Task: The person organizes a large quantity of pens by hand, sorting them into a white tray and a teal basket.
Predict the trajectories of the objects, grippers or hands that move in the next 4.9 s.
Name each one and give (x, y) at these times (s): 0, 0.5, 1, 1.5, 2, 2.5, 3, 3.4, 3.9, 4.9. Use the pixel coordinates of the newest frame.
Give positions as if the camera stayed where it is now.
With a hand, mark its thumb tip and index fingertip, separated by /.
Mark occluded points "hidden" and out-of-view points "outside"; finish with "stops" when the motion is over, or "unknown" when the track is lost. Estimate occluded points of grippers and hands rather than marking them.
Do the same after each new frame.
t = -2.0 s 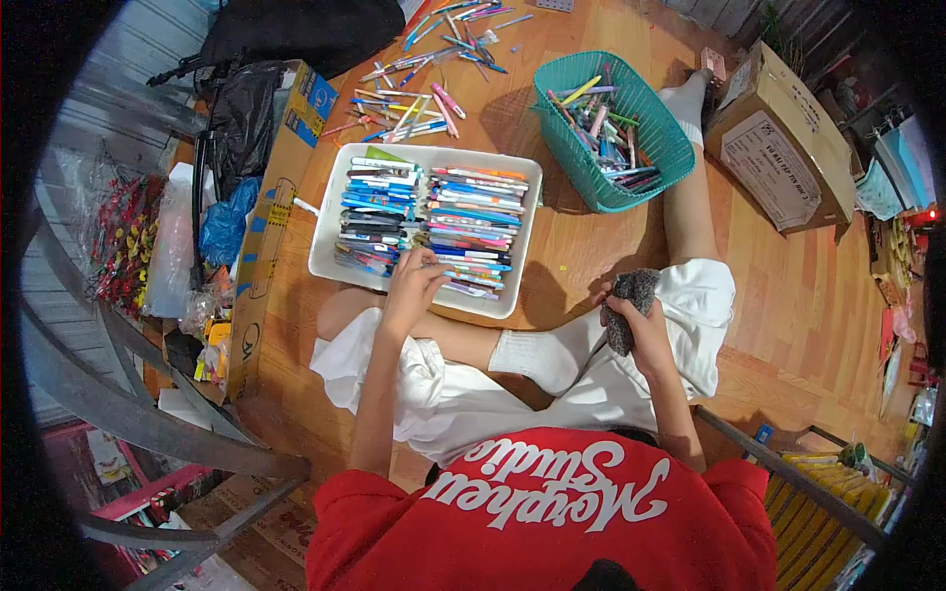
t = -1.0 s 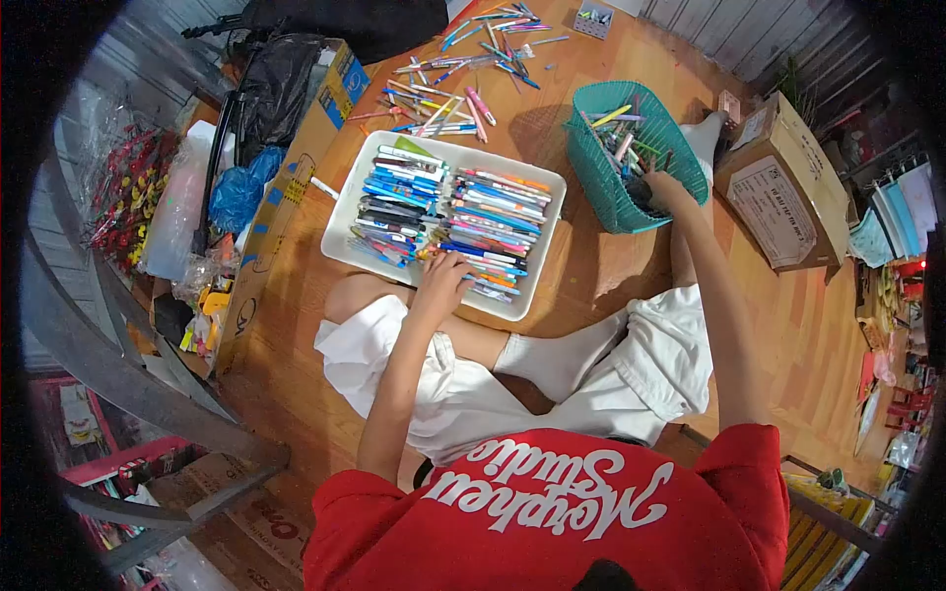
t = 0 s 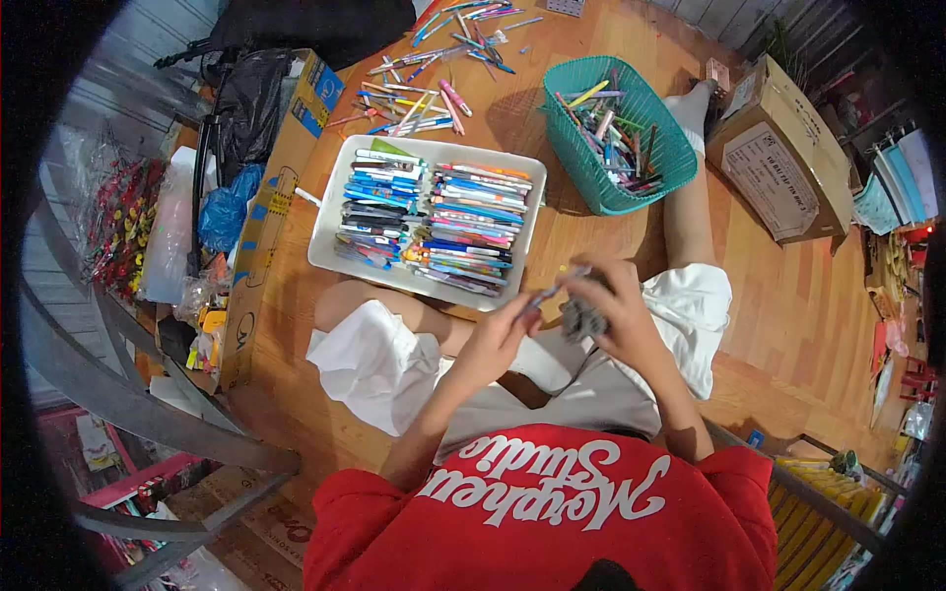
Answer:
gray fuzzy cloth: (584, 312) (629, 262) (579, 300) (569, 292) (652, 244) (577, 284) (546, 323) (539, 311) (602, 307) (591, 322)
light blue pen: (553, 290) (578, 309) (567, 299) (556, 293) (575, 323) (573, 301) (520, 322) (501, 306) (489, 201) (527, 318)
left hand: (531, 311)/(540, 300) (558, 352)/(556, 349) (551, 347)/(548, 343) (550, 337)/(550, 347) (563, 366)/(561, 370) (528, 336)/(526, 333) (513, 323)/(511, 308) (483, 297)/(483, 288) (473, 206)/(482, 199) (552, 344)/(549, 323)
right hand: (582, 323)/(572, 279) (611, 248)/(603, 235) (554, 294)/(538, 295) (630, 263)/(555, 253) (661, 218)/(627, 222) (551, 299)/(553, 292) (517, 363)/(526, 352) (509, 352)/(524, 326) (572, 327)/(585, 335) (547, 358)/(565, 318)

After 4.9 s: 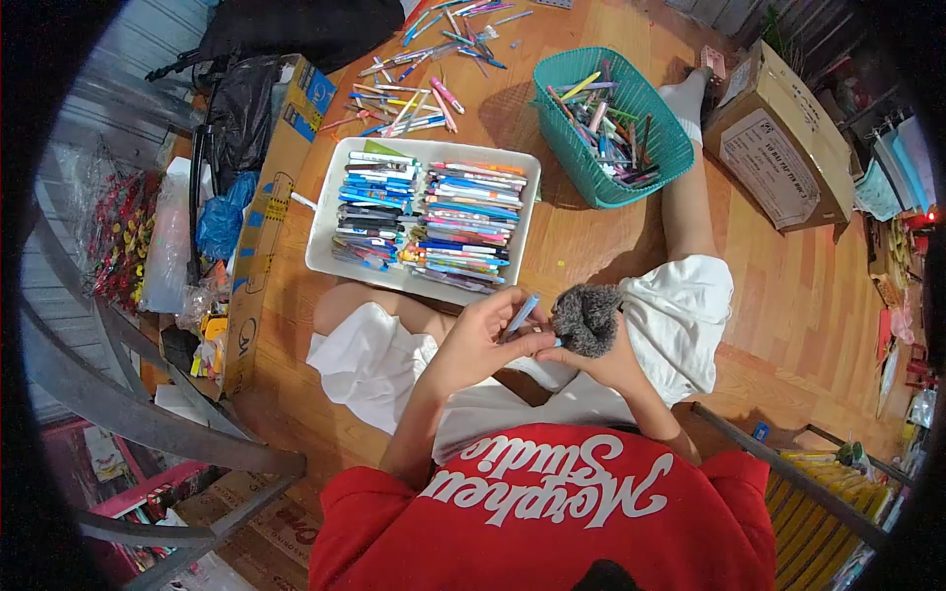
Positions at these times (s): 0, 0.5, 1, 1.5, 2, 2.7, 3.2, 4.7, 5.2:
gray fuzzy cloth: (587, 319) (594, 312) (593, 321) (588, 321) (584, 323) (630, 300) (656, 310) (561, 251) (648, 341)
light blue pen: (520, 318) (471, 286) (462, 296) (471, 301) (485, 304) (475, 187) hidden hidden hidden
light blue and white pen: hidden hidden hidden hidden hidden hidden hidden (486, 246) (537, 316)
light blue pen cap: hidden hidden hidden hidden hidden hidden hidden (406, 262) (461, 311)
left hand: (547, 343)/(543, 321) (430, 254)/(465, 271) (389, 265)/(426, 289) (395, 268)/(434, 295) (424, 278)/(465, 307) (478, 223)/(499, 179) (477, 219)/(479, 193) (399, 269)/(386, 251) (455, 317)/(437, 294)
right hand: (543, 357)/(560, 316) (550, 337)/(558, 323) (542, 346)/(547, 333) (543, 346)/(551, 332) (538, 341)/(543, 329) (599, 316)/(603, 305) (631, 324)/(630, 317) (524, 274)/(524, 240) (592, 345)/(601, 319)

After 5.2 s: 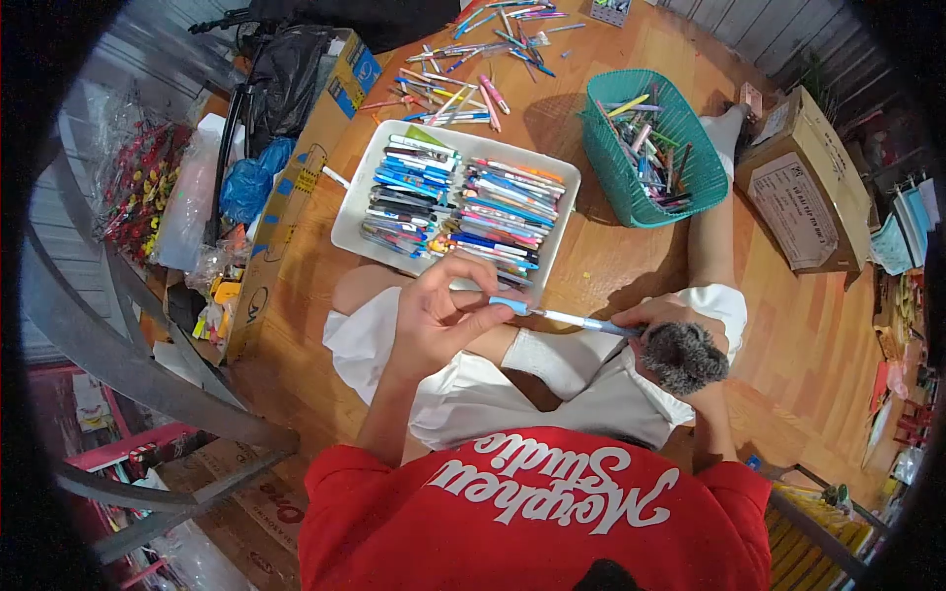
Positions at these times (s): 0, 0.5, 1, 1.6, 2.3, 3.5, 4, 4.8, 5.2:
gray fuzzy cloth: (681, 356) (659, 383) (633, 380) (626, 277) (593, 198) (739, 332) (723, 314) (742, 142) (728, 115)
teal plastic basket: (652, 148) (652, 148) (652, 148) (652, 148) (652, 148) (653, 152) (657, 239) (655, 140) (645, 96)
light blue and white pen: (581, 321) (563, 328) (551, 337) (548, 263) hidden hidden hidden hidden hidden
light blue pen cap: (510, 306) (515, 318) (523, 331) (529, 256) hidden hidden hidden hidden hidden
bright blue marker: hidden hidden hidden hidden hidden (621, 157) (619, 223) hidden hidden
left hand: (502, 312)/(489, 286) (504, 326)/(504, 302) (520, 344)/(516, 319) (494, 298)/(462, 244) (406, 276)/(387, 257) (643, 180)/(632, 202) (625, 270)/(606, 267) (445, 114)/(439, 109) (439, 104)/(436, 103)
right hand: (629, 355)/(641, 331) (619, 373)/(630, 347) (592, 376)/(601, 347) (587, 289)/(589, 271) (582, 204)/(584, 185) (729, 323)/(726, 320) (709, 315)/(716, 305) (730, 145)/(748, 136) (712, 118)/(726, 115)

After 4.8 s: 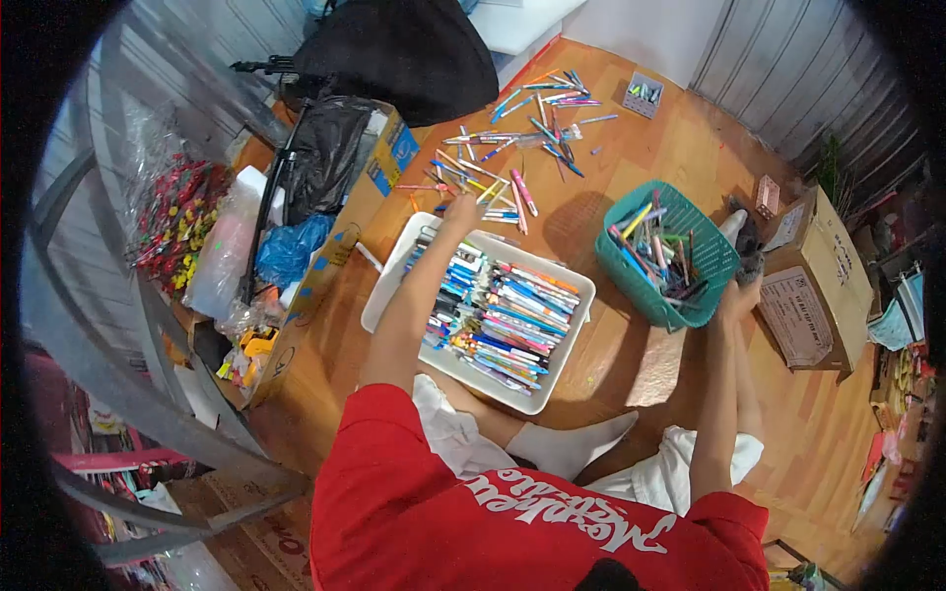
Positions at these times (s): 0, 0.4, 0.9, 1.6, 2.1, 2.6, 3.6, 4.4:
gray fuzzy cloth: (749, 263) (740, 236) (622, 333) (584, 351) (620, 361) (579, 413) (602, 411) (590, 420)
white tray of pens: (480, 310) (480, 310) (480, 310) (486, 321) (512, 346) stops
teal plastic basket: (668, 256) (664, 212) stops
white pen with yellow-green end: hidden (484, 176) (328, 286) (368, 307) (456, 343) (587, 388) (562, 435) (556, 431)
left hand: (476, 210)/(471, 204) (471, 201)/(469, 198) (343, 305)/(341, 324) (383, 336)/(370, 336) (415, 379)/(399, 381) (556, 430)/(553, 404) (537, 462)/(534, 453) (535, 457)/(534, 451)
right hand: (737, 266)/(757, 256) (725, 240)/(738, 236) (603, 338)/(608, 331) (569, 363)/(578, 347) (608, 376)/(615, 356) (568, 398)/(558, 400) (619, 383)/(580, 387) (591, 396)/(566, 403)

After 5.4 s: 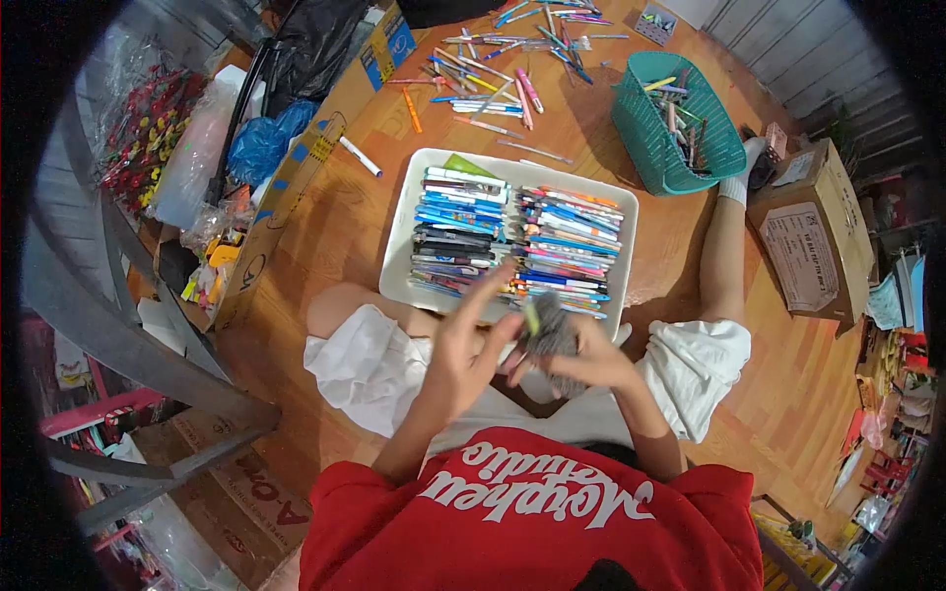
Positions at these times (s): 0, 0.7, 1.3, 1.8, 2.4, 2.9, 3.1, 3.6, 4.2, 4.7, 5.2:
gray fuzzy cloth: (550, 337) (667, 258) (659, 259) stops
white marker with dark blue tip: (361, 157) (361, 157) (361, 157) (361, 157) (361, 157) (361, 157) (361, 157) (361, 157) (388, 164) (401, 136) (457, 189)
slim clear gray pen: (535, 151) (535, 151) (535, 151) (519, 111) (444, 201) hidden hidden hidden hidden hidden hidden
slim white and pink pen: (546, 167) (546, 167) (546, 167) (546, 167) (546, 167) (557, 167) (526, 135) (435, 201) hidden hidden hidden
left hand: (508, 305)/(512, 289) (436, 228)/(451, 201) (465, 225)/(483, 211) (458, 204)/(463, 189) (403, 177)/(405, 171) (407, 177)/(411, 172) (407, 177)/(411, 172) (408, 179)/(411, 175) (371, 171)/(365, 171) (377, 158)/(375, 152) (425, 191)/(432, 183)
right hand: (538, 360)/(521, 343) (654, 266)/(676, 241) (584, 164)/(587, 150) (543, 133)/(543, 127) (456, 210)/(456, 199) (529, 157)/(532, 150) (518, 122)/(518, 122) (433, 196)/(432, 191) (430, 146)/(428, 140) (440, 152)/(433, 133) (485, 195)/(482, 184)

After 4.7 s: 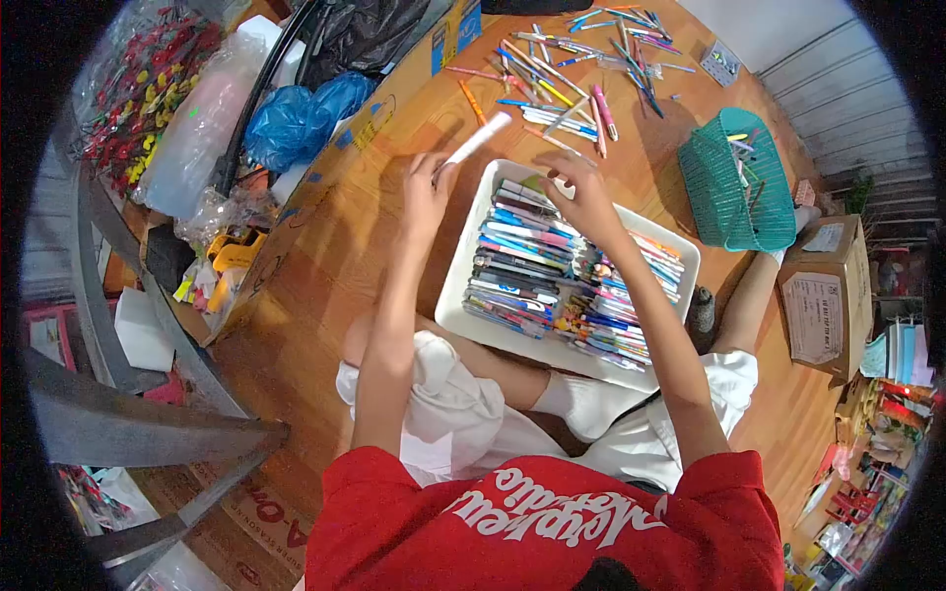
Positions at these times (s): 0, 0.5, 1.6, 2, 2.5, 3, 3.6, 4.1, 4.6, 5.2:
white marker with dark blue tip: (476, 142) (535, 217) (528, 223) stops
peach and clear pen: (556, 142) (556, 142) (512, 279) (510, 277) hidden hidden hidden hidden hidden hidden
pale pink pen: (599, 127) (599, 127) (599, 127) (599, 127) (602, 136) (516, 280) stops
bunch of white and blue pens: (560, 121) (560, 121) (560, 121) (560, 121) (560, 121) (560, 121) (557, 122) (583, 151) (508, 303) (498, 302)
left hand: (452, 167)/(449, 158) (507, 217)/(514, 208) (455, 175)/(457, 169) (463, 179)/(460, 172) (487, 190)/(473, 177) (458, 171)/(466, 185) (472, 173)/(468, 180) (472, 176)/(475, 185) stops
right hand: (543, 182)/(537, 157) (570, 233)/(568, 219) (553, 290)/(554, 284) (561, 247)/(561, 243) (605, 153)/(615, 162) (556, 308)/(555, 290) (581, 137)/(582, 123) (601, 181)/(606, 173) (544, 315)/(535, 290) (520, 316)/(524, 299)

